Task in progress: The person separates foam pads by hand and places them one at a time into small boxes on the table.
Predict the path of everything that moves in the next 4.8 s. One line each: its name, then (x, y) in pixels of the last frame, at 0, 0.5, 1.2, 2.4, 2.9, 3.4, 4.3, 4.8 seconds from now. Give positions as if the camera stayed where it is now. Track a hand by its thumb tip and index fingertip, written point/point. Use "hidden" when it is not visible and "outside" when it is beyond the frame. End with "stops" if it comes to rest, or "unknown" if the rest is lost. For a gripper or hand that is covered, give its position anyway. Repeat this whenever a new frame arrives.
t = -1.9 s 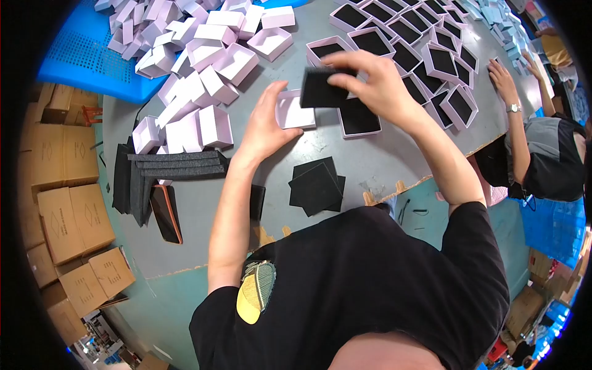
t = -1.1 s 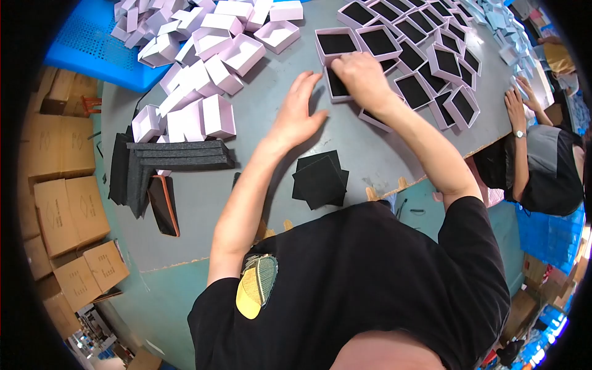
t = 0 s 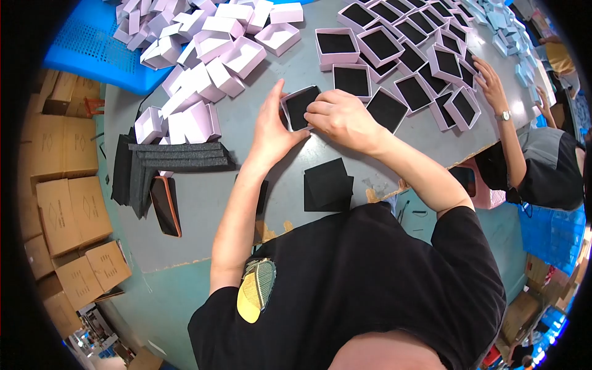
small pink box: (352, 81) (360, 79) (382, 63) stops
black foam pad: (352, 80) (358, 77) (382, 63) stops
small pink box: (302, 108) (324, 93) (355, 77) stops
black foam pad: (302, 107) (323, 92) (355, 76) stops
small pink box: (243, 55) (243, 55) (295, 112) (324, 92) stops
black foam pad: (327, 181) (327, 181) (323, 105) (324, 91) stops
small pink box: hidden hidden (244, 55) (259, 71) (291, 133) (296, 128) stops
black foam pad: hidden hidden (330, 187) (326, 177) (296, 127) stops
small pink box: (213, 46) (213, 46) (213, 46) (213, 46) (213, 46) (213, 46) (295, 101) (344, 121)
black foam pad: hidden hidden hidden hidden hidden hidden (348, 145) (347, 115)
left hand: (307, 133)/(283, 80) (284, 82)/(265, 53) (297, 132)/(287, 109) (259, 89)/(256, 82) (305, 148)/(280, 113) (291, 146)/(285, 99) (293, 128)/(272, 117) (349, 143)/(328, 79)
right hand: (319, 125)/(316, 119) (342, 113)/(335, 100) (343, 126)/(338, 113) (339, 192)/(333, 178) (319, 145)/(307, 130) (319, 147)/(309, 135) (367, 153)/(350, 134) (363, 105)/(351, 93)

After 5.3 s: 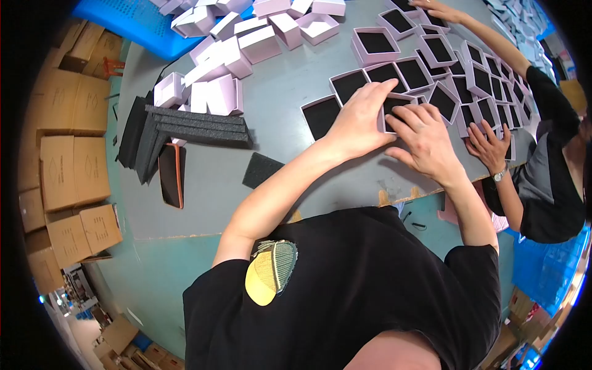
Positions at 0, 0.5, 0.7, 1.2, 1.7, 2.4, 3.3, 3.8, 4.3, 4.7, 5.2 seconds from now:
small pink box: (400, 113) (421, 80) stops
black foam pad: (398, 111) (424, 80) stops
black foam pad: (262, 171) (262, 171) (262, 171) (306, 169) (286, 172) hidden hidden hidden hidden hidden hidden
stack of black foam: (199, 127) (199, 127) (201, 129) (212, 147) (262, 179) (257, 189) (264, 186) (266, 187) (269, 187) stops
thin foam scrap strips: hidden hidden hidden hidden hidden hidden (235, 201) (256, 216) (248, 197) (253, 190) (302, 230)
left hand: (391, 134)/(395, 81) (196, 138)/(193, 90) (176, 154)/(171, 104) (179, 162)/(173, 137) (251, 214)/(234, 180) (237, 201)/(221, 189) (235, 202)/(232, 206) (261, 221)/(256, 223) (265, 200)/(243, 197) (266, 188)/(259, 204) (307, 224)/(301, 225)
right hand: (393, 146)/(393, 117) (415, 93)/(411, 69) (284, 182)/(275, 157) (320, 171)/(306, 152) (293, 165)/(276, 162) (237, 191)/(219, 183) (242, 183)/(222, 180) stops

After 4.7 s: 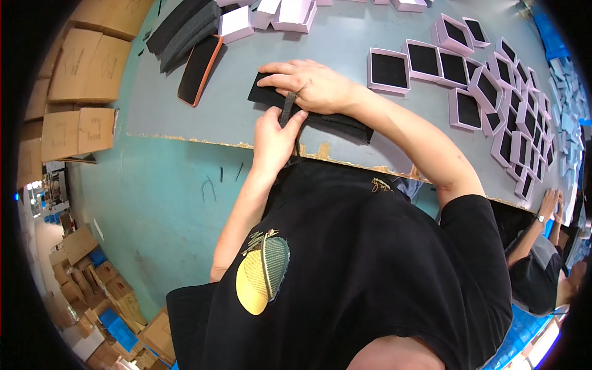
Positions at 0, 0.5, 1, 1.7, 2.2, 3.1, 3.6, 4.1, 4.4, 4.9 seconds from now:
thin foam scrap strips: (288, 109) (326, 170) (325, 141) (342, 167) (365, 167) (335, 143) (340, 128) (268, 131) (291, 122) (232, 140)
left hand: (304, 112)/(287, 127) (333, 167)/(328, 163) (337, 140)/(325, 129) (340, 153)/(350, 145) (357, 152)/(373, 143) (353, 154)/(325, 147) (347, 138)/(335, 141) (288, 133)/(283, 139) (311, 125)/(281, 123) (236, 121)/(244, 129)

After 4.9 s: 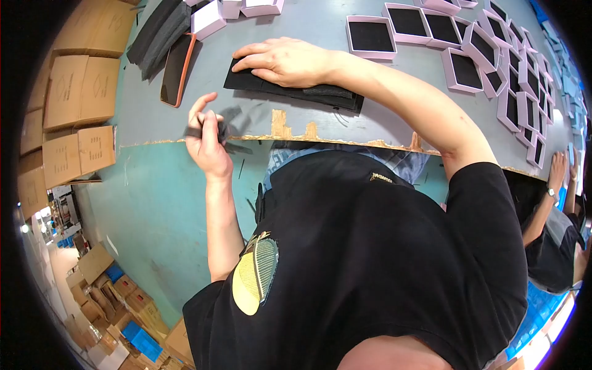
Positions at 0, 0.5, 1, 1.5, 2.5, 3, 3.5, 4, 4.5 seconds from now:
black foam pad: hidden hidden hidden hidden hidden (341, 76) (365, 68) (355, 79) (355, 79)
stack of black foam: (294, 89) (292, 87) (289, 88) (291, 89) (320, 83) (318, 78) (315, 81) (309, 79) (308, 80)
thin foam scrap strips: (211, 132) (314, 109) (306, 108) (200, 191) hidden hidden hidden hidden hidden
left hand: (213, 112)/(222, 119) (344, 113)/(333, 117) (338, 110)/(331, 117) (205, 194)/(199, 193) (255, 87)/(238, 40) (293, 112)/(325, 55) (305, 104)/(320, 57) (307, 106)/(323, 106) (314, 110)/(327, 104)
right hand: (257, 73)/(237, 68) (254, 72)/(236, 67) (254, 74)/(237, 68) (254, 77)/(238, 66) (313, 113)/(288, 49) (362, 104)/(331, 47) (374, 100)/(350, 50) (375, 93)/(322, 65) (368, 92)/(318, 66)

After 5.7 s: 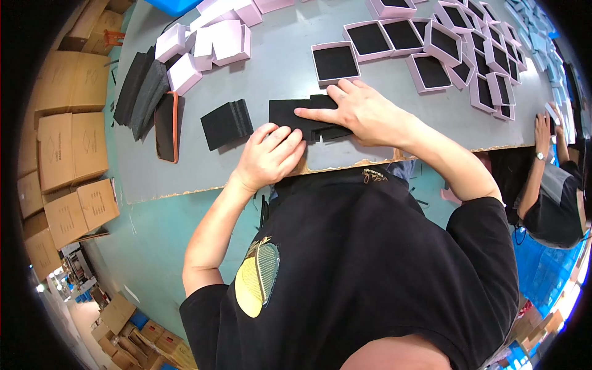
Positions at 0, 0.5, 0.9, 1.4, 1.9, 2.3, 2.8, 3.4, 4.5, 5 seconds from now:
small pink box: (368, 41) (368, 41) (368, 41) (398, 32) (454, 19) stops
black foam pad: (369, 39) (369, 39) (369, 39) (398, 32) (455, 20) stops
small pink box: (335, 63) (335, 63) (335, 63) (378, 56) (444, 38) stops
black foam pad: (335, 63) (335, 63) (335, 63) (379, 56) (446, 36) stops
pink box with foam pad: (429, 72) (429, 72) (429, 72) (447, 67) (466, 71) stops
black foam pad: (329, 111) (329, 111) (329, 111) (329, 111) (329, 111) (332, 110) (337, 85) (337, 85) (361, 71) (359, 25)
small pink box: hidden (228, 40) (228, 40) (228, 40) (228, 40) (228, 37) (339, 49) (338, 47) (352, 25) (357, 24)
left hand: (295, 151)/(299, 145) (237, 211)/(238, 205) (245, 180)/(248, 158) (367, 74)/(374, 17) (401, 44)/(419, 21) (219, 62)/(227, 22) (334, 25)/(316, 50) (324, 36)/(332, 21) (338, 48)/(337, 13) (361, 53)/outside
right hand: (348, 114)/(297, 107) (348, 117)/(299, 107) (350, 152)/(321, 100) (404, 76)/(395, 47) (437, 79)/(436, 55) (352, 140)/(345, 107) (386, 88)/(384, 65) (347, 79)/(341, 61) (367, 76)/(358, 53) (381, 46)/(374, 37)

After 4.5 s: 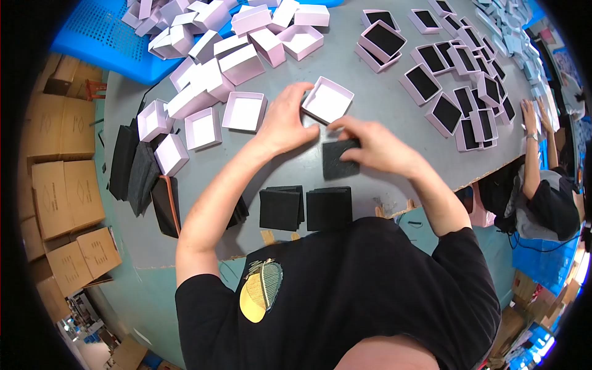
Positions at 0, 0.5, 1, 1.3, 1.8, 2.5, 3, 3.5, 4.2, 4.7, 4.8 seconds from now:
black foam pad: (340, 159) (335, 106) (360, 75) stops
small pink box: (327, 100) (333, 101) (359, 76) stops
small pink box: (244, 111) (244, 111) (247, 113) (249, 115) (306, 148) (397, 122) stops
black foam pad: (328, 209) (328, 209) (328, 209) (324, 213) (307, 129) (397, 122) stops
small pink box: (203, 128) (203, 128) (203, 128) (203, 128) (203, 128) (202, 132) (260, 149) (308, 139) (354, 130) stops
black foam pad: hidden hidden hidden hidden (327, 204) (327, 204) (319, 162) (311, 137) (354, 129) stops
small pink box: (301, 41) (301, 41) (301, 41) (301, 41) (301, 41) (301, 41) (301, 41) (301, 41) (293, 113) (309, 136) (325, 127)
black foam pad: hidden hidden hidden hidden hidden hidden (325, 201) (325, 201) (336, 171) (308, 138) (323, 130)
left hand: (316, 124)/(311, 85) (339, 124)/(311, 64) (270, 129)/(288, 84) (216, 123)/(247, 93) (304, 160)/(295, 100) (194, 159)/(191, 124) (254, 167)/(253, 125) (311, 152)/(304, 94) (284, 135)/(274, 129) (315, 161)/(297, 98) (325, 154)/(313, 95)
right hand: (347, 156)/(336, 132) (359, 123)/(351, 114) (346, 142)/(344, 126) (335, 211)/(327, 195) (320, 116)/(319, 106) (336, 196)/(333, 178) (342, 150)/(344, 142) (317, 124)/(317, 123) (353, 162)/(352, 151) (309, 118)/(308, 116) (323, 116)/(324, 114)

